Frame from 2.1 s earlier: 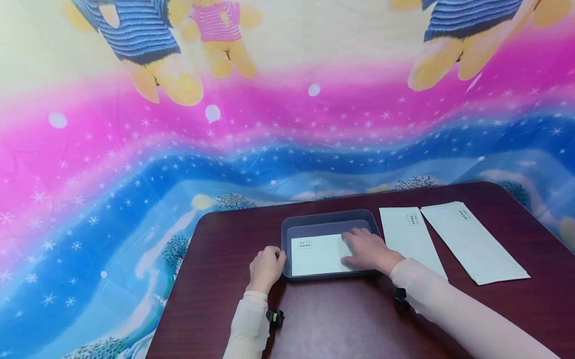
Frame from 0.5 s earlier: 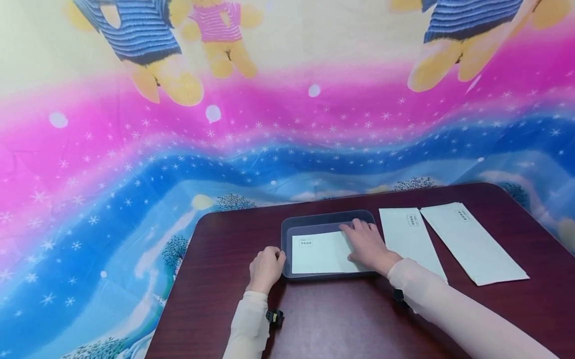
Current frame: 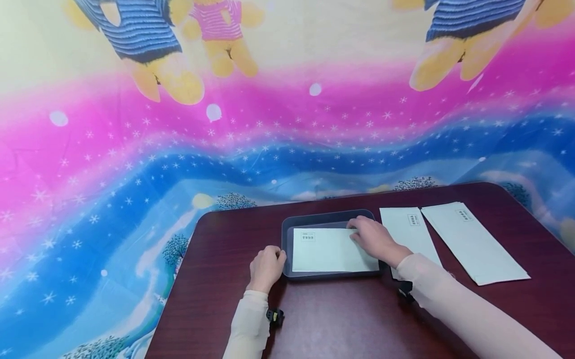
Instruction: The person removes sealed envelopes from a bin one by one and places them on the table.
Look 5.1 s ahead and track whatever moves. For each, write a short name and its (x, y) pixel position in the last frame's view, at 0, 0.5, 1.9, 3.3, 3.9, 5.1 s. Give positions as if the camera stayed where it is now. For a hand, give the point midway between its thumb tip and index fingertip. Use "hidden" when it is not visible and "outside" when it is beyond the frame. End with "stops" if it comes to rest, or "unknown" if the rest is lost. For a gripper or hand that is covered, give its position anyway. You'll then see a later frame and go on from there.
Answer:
pale green envelope: (333, 249) (336, 246) (338, 235) (365, 227) (378, 226) (418, 224)
right hand: (352, 234) (355, 230) (356, 220) (388, 213) (402, 213) (451, 214)

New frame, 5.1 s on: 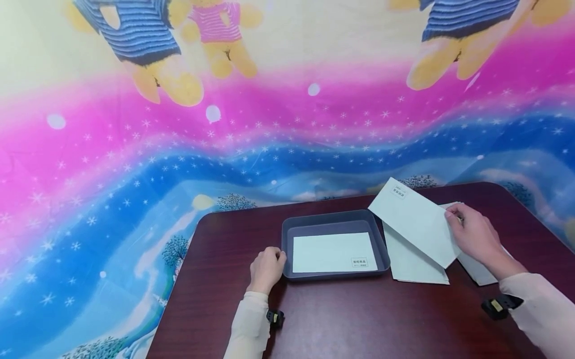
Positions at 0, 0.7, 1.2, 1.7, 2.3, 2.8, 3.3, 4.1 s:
pale green envelope: (417, 222) (446, 222) (464, 221) (468, 229) (472, 237) stops
right hand: (450, 212) (485, 216) (509, 220) unknown

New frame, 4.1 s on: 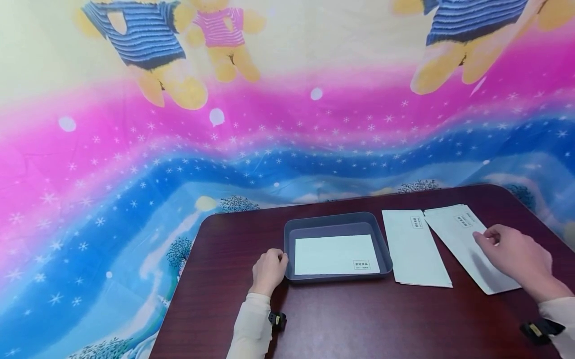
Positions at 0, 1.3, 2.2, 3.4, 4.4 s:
right hand: (488, 238) (417, 238) (385, 245) (354, 249) (348, 251)

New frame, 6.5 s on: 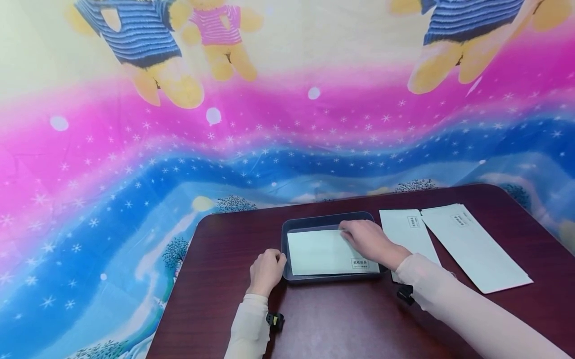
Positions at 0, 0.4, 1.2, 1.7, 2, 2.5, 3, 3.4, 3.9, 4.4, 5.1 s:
pale green envelope: (332, 251) (336, 249) (345, 236) (357, 230) (362, 228) (384, 226) (411, 220) (437, 222) (460, 224) (471, 236) (472, 243)
right hand: (342, 235) (347, 233) (363, 220) (379, 216) (387, 215) (411, 215) (443, 213) (473, 216) (502, 223) (514, 240) (511, 255)

